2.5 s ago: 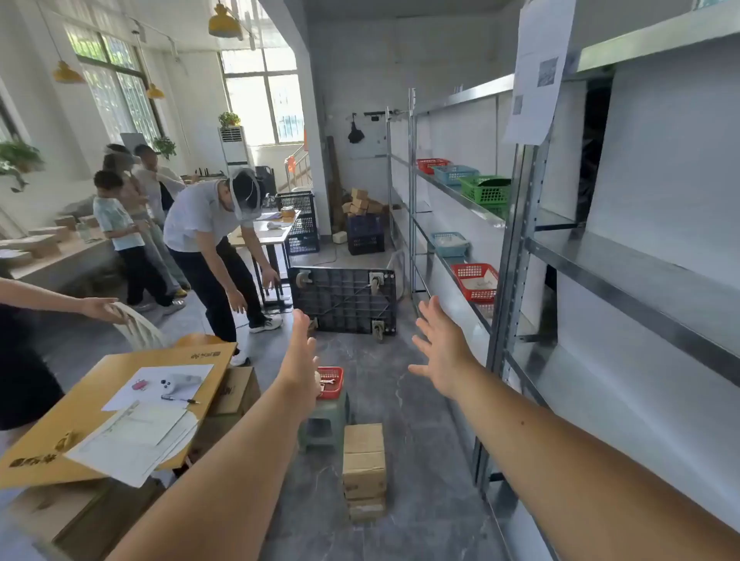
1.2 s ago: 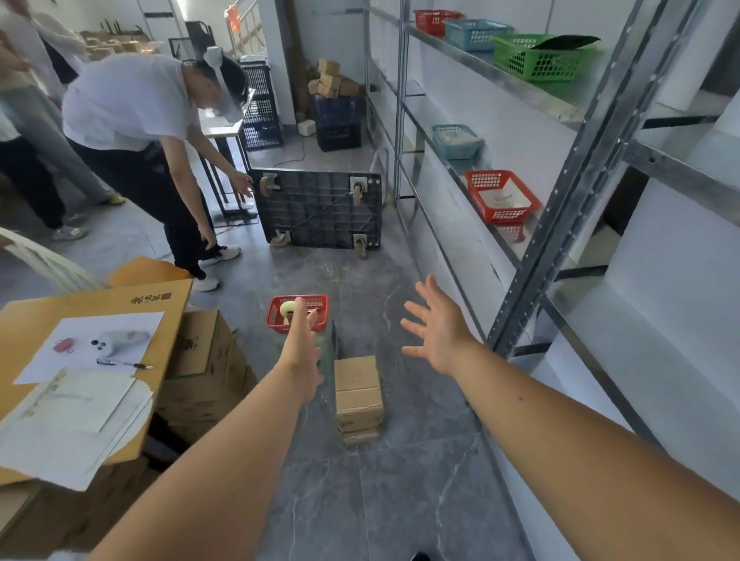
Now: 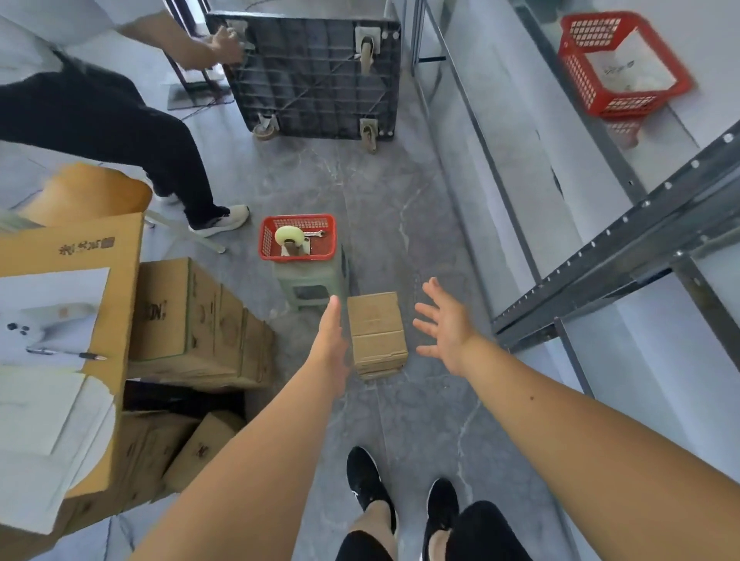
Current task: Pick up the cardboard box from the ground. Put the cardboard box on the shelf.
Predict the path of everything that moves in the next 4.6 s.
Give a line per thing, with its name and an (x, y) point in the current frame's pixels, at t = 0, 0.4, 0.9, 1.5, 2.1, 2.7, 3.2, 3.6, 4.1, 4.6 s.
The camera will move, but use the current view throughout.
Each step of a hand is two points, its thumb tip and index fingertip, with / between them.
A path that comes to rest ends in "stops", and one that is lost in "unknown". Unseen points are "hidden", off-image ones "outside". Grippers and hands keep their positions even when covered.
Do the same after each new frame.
brown cardboard box with labels: (377, 331) (377, 331) (377, 331) (377, 331) (377, 331) (376, 326) (372, 301) (370, 242) (363, 40) outside
left hand: (338, 294)/(337, 309) (337, 315)/(333, 334) (365, 326)/(362, 333) (354, 332)/(355, 339) (353, 325)/(356, 335) (350, 319)/(355, 331) (344, 293)/(350, 305) (338, 231)/(342, 248) outside/(310, 55) outside
right hand: (428, 278)/(423, 285) (418, 298)/(418, 306) (410, 308)/(412, 313) (400, 320)/(406, 321) (390, 323)/(394, 322) (389, 320)/(390, 320) (388, 295)/(388, 293) (390, 233)/(391, 230) (405, 22)/(400, 18) outside

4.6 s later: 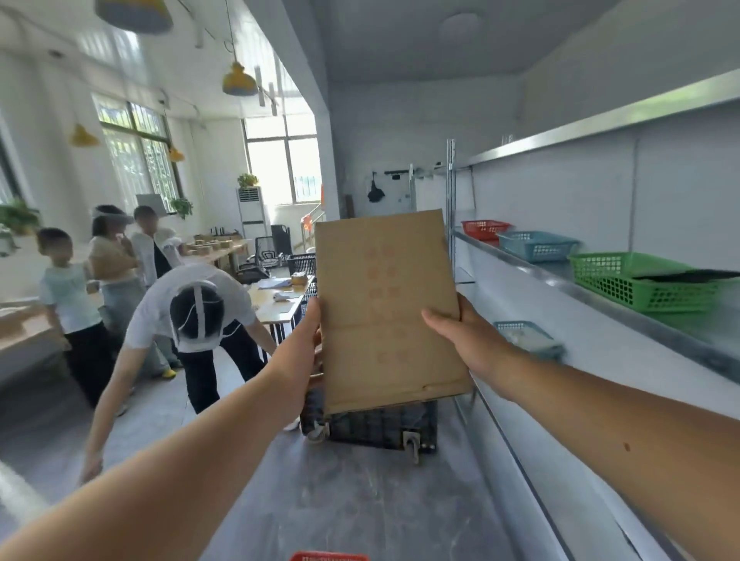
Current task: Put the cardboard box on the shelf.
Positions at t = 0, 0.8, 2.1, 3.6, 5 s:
brown cardboard box with labels: (390, 311) (386, 135) (363, 7) outside (400, 67)
left hand: (315, 294)/(343, 315) (276, 101)/(313, 155) outside/(273, 14) outside/(267, 2) (274, 11)/(299, 9)
right hand: (422, 308)/(428, 290) (438, 130)/(439, 108) outside outside/(474, 10) outside/(450, 32)

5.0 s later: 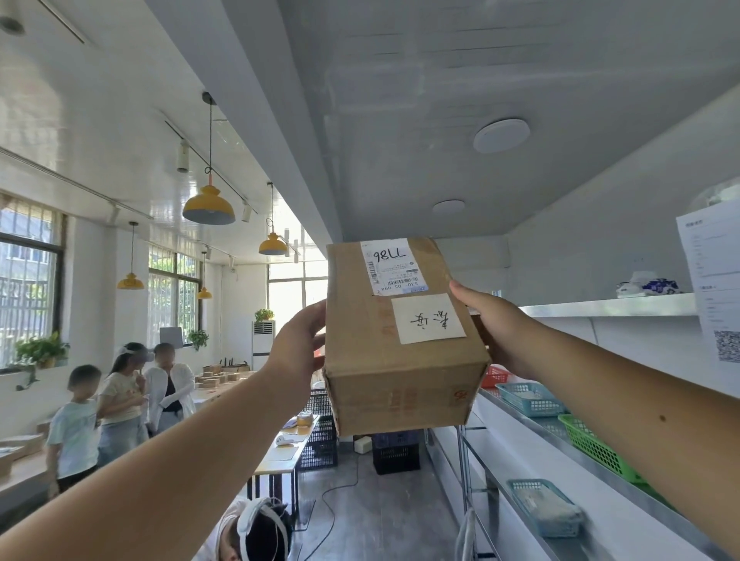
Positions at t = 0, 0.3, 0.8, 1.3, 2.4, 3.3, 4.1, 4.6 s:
brown cardboard box with labels: (400, 335) (397, 328) (392, 320) (378, 327) (382, 305) (391, 323) (382, 317) (376, 308)
left hand: (333, 313)/(346, 309) (322, 298)/(332, 306) (334, 306)/(319, 299) (325, 295)/(295, 277) (299, 319)/(292, 334) (337, 386)/(304, 325) (307, 339)/(337, 359) (316, 326)/(321, 315)
right hand: (444, 279)/(428, 314) (443, 291)/(426, 313) (432, 288)/(416, 301) (415, 338)/(413, 296) (408, 334)/(419, 318) (429, 309)/(487, 286) (398, 301)/(421, 292) (411, 293)/(410, 297)

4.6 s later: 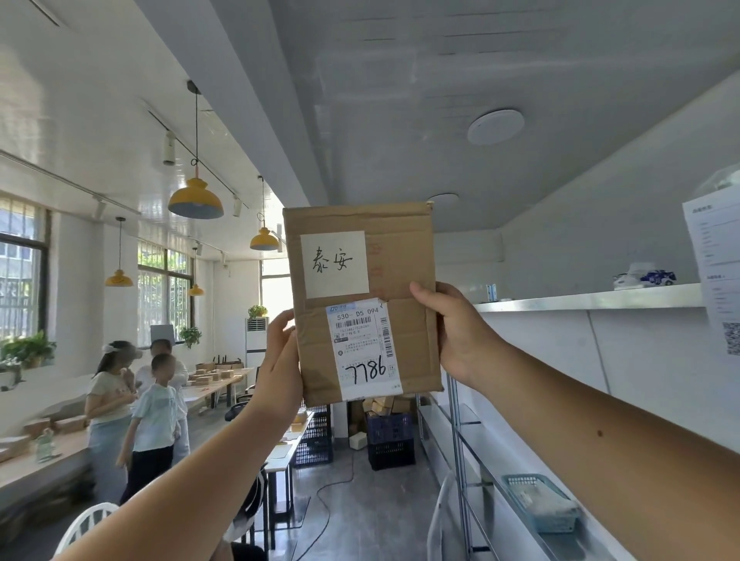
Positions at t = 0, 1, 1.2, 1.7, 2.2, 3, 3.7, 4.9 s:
brown cardboard box with labels: (364, 302) (375, 297) (378, 301) (381, 314) (399, 328) (555, 368) outside hidden
left hand: (299, 322)/(304, 310) (309, 318)/(316, 302) (310, 322)/(317, 307) (311, 331)/(317, 317) (334, 333)/(342, 330) (444, 360)/(492, 369) outside outside
right hand: (402, 284)/(401, 289) (443, 311)/(417, 299) (447, 312)/(418, 298) (442, 326)/(420, 322) (462, 316)/(437, 324) (672, 336)/(609, 350) outside unknown

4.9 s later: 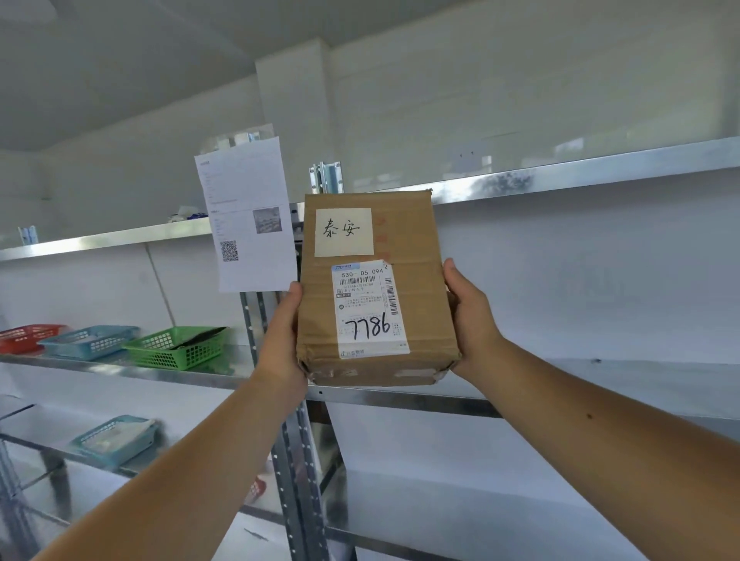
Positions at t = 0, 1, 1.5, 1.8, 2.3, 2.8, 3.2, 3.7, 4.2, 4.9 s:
brown cardboard box with labels: (375, 287) (689, 309) outside outside outside hidden hidden hidden hidden outside
left hand: (297, 283)/(324, 284) (568, 280)/(608, 287) outside outside outside outside outside outside outside outside
right hand: (438, 256)/(407, 269) outside/(718, 295) outside outside unknown

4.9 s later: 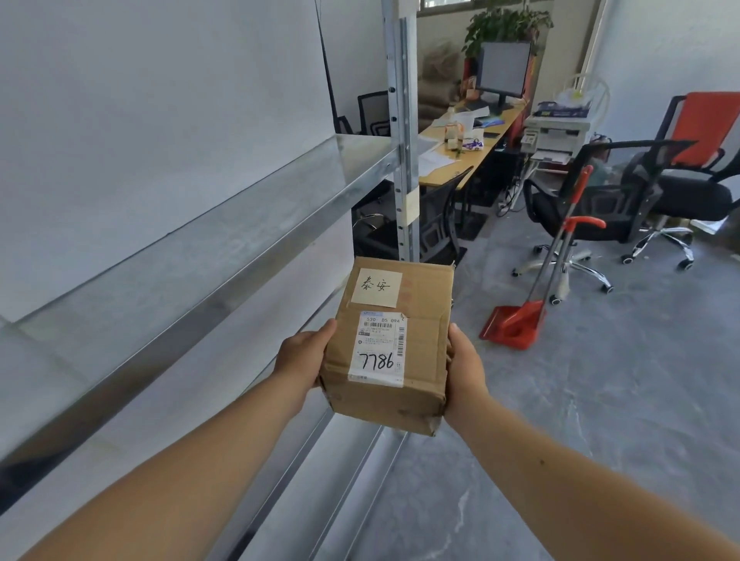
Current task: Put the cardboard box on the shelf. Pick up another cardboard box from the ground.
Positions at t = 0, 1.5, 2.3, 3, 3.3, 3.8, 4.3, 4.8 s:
brown cardboard box with labels: (388, 344) (317, 333) (314, 330) (324, 333) (324, 333) (324, 333) (324, 333) hidden
left hand: (334, 319)/(340, 340) (352, 330)/(335, 317) (344, 327)/(323, 301) (353, 310)/(312, 284) (339, 312)/(295, 296) (225, 383)/(152, 376) outside unknown
right hand: (443, 323)/(431, 332) (350, 340)/(362, 335) (346, 335)/(363, 332) (351, 312)/(367, 305) (336, 312)/(341, 301) (245, 359)/(239, 355) outside unknown

